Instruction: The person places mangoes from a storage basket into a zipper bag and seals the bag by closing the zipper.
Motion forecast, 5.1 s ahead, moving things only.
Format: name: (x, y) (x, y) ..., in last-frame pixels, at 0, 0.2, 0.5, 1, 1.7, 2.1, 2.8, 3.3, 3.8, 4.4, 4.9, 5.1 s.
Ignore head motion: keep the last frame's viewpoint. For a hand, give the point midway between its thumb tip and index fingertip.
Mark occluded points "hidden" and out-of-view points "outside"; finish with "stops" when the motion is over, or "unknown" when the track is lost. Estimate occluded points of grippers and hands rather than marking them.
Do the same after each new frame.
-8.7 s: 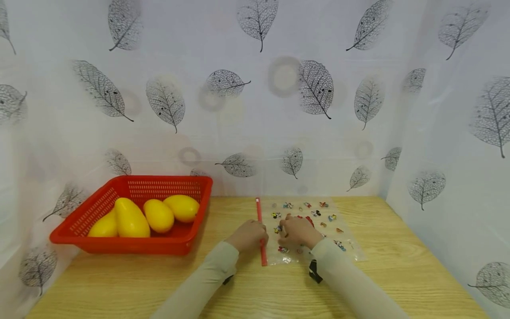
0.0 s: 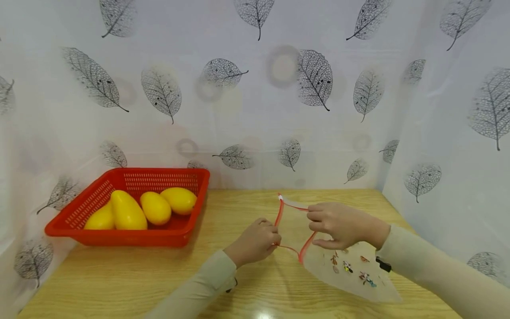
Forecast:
left hand: (277, 247) (279, 247) (280, 245) (282, 250) (296, 259) (292, 264) (274, 239) (248, 224) (225, 205) (188, 188) (173, 187) (170, 190)
right hand: (317, 238) (316, 236) (314, 233) (315, 230) (316, 226) (316, 225) (314, 226) (312, 228) (309, 229) (308, 230) stops

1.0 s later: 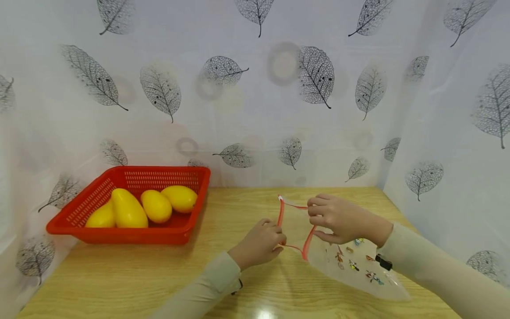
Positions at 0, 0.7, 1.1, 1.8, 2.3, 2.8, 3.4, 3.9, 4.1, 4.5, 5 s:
left hand: (282, 248) (297, 258) (292, 263) (274, 238) (249, 223) (225, 205) (188, 187) (173, 186) (171, 189) (175, 192) (182, 193)
right hand: (315, 229) (317, 225) (316, 225) (315, 225) (312, 227) (309, 229) stops

